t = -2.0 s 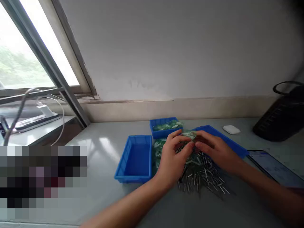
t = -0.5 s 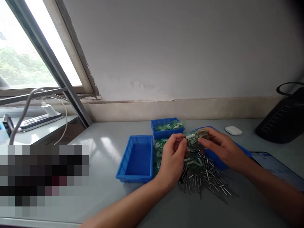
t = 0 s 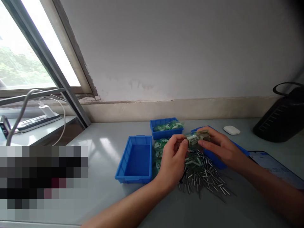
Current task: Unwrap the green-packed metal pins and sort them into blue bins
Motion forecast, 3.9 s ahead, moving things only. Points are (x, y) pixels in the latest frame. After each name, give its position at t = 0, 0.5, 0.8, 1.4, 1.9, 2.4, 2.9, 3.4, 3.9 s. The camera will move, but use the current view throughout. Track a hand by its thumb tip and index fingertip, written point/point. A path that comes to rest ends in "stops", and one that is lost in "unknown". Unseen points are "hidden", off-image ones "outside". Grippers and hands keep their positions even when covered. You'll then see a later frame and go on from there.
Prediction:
small green plastic bag: (197, 139) (200, 146) (201, 147) (200, 147) (197, 146) (192, 140) stops
left hand: (187, 140)/(190, 143) (190, 142)/(191, 148) (193, 143)/(193, 150) (190, 142)/(190, 147) (195, 145)/(192, 148) (192, 144)/(191, 144) (196, 150)/(194, 148) (193, 152)/(194, 147) (192, 152)/(195, 149)
right hand: (199, 142)/(195, 139) (200, 144)/(195, 143) (208, 140)/(197, 146) (202, 139)/(195, 134) (198, 139)/(196, 139) (194, 141)/(191, 134) (193, 147)/(187, 131) (194, 148)/(188, 133) (194, 149)/(188, 134)

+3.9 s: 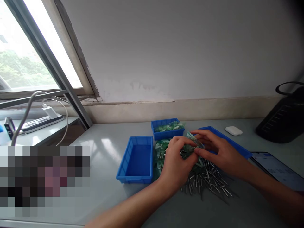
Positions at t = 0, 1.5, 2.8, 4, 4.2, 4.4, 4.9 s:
small green plastic bag: (194, 141) (195, 146) (196, 147) (197, 145) (197, 144) (199, 142) (200, 140)
left hand: (194, 152)/(196, 149) (193, 150)/(196, 147) (193, 157)/(193, 162) (195, 155)/(197, 155) (194, 155)/(196, 156) (199, 157)/(200, 146) (205, 159)/(204, 143)
right hand: (195, 149)/(189, 134) (200, 144)/(197, 144) (202, 145)/(198, 144) (201, 147)/(199, 150) (201, 147)/(200, 150) (204, 142)/(203, 145) (205, 140)/(204, 142)

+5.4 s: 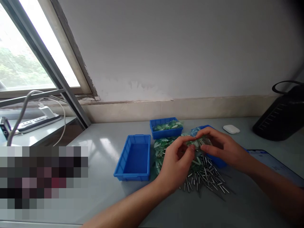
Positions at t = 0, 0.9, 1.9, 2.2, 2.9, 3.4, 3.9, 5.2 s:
small green plastic bag: (197, 143) (197, 142) (200, 142) (200, 143) (197, 140) (201, 129) (172, 124) (172, 124)
left hand: (194, 147)/(198, 141) (192, 142)/(188, 144) (194, 144)/(196, 143) (195, 145)/(196, 143) (193, 143)/(192, 140) (193, 149)/(188, 134) (198, 169)/(193, 163) (198, 169)/(193, 166)
right hand: (200, 145)/(196, 140) (196, 154)/(193, 140) (199, 155)/(196, 142) (198, 155)/(194, 141) (203, 138)/(199, 137) (210, 127)/(207, 126) (184, 132)/(178, 121) (187, 137)/(188, 139)

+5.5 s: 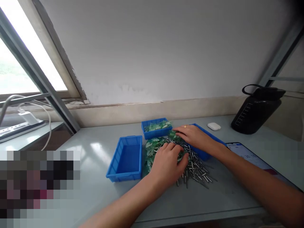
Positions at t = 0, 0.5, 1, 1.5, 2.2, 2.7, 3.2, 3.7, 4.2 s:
small green plastic bag: (175, 136) (176, 131) (180, 134) (181, 136) (182, 137) stops
left hand: (187, 154)/(184, 154) (169, 135)/(169, 134) (176, 136)/(178, 145) (175, 137)/(175, 146) (176, 137)/(177, 148) (179, 140)/(176, 149) (178, 140)/(178, 148) (179, 140)/(177, 149) (178, 140)/(175, 150)
right hand: (177, 133)/(172, 131) (181, 131)/(181, 132) (181, 133)/(189, 139) (180, 135)/(190, 145) (181, 135)/(184, 149) (180, 137)/(190, 148) stops

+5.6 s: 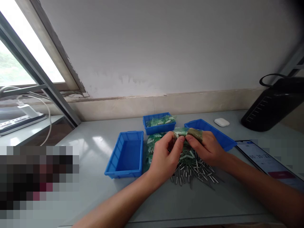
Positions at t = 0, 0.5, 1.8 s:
small green plastic bag: (188, 136) (188, 137) (182, 133)
left hand: (184, 140)/(179, 150) (183, 140)/(179, 150) (181, 137)/(178, 142)
right hand: (186, 138)/(193, 149) (186, 139)/(194, 149) (184, 132)/(190, 130)

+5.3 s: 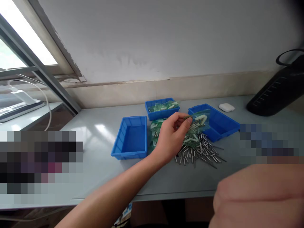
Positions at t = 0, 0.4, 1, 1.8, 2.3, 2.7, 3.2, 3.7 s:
small green plastic bag: (199, 122) (195, 126) (187, 121) (190, 116) (189, 116) (186, 114) (184, 112) (187, 112)
left hand: (192, 121)/(193, 123) (192, 121)/(192, 124) (183, 117)/(185, 120) (184, 117)/(183, 117) (183, 117)/(183, 120) (183, 119)/(181, 121) (184, 116)/(178, 111) (186, 118)/(188, 112)

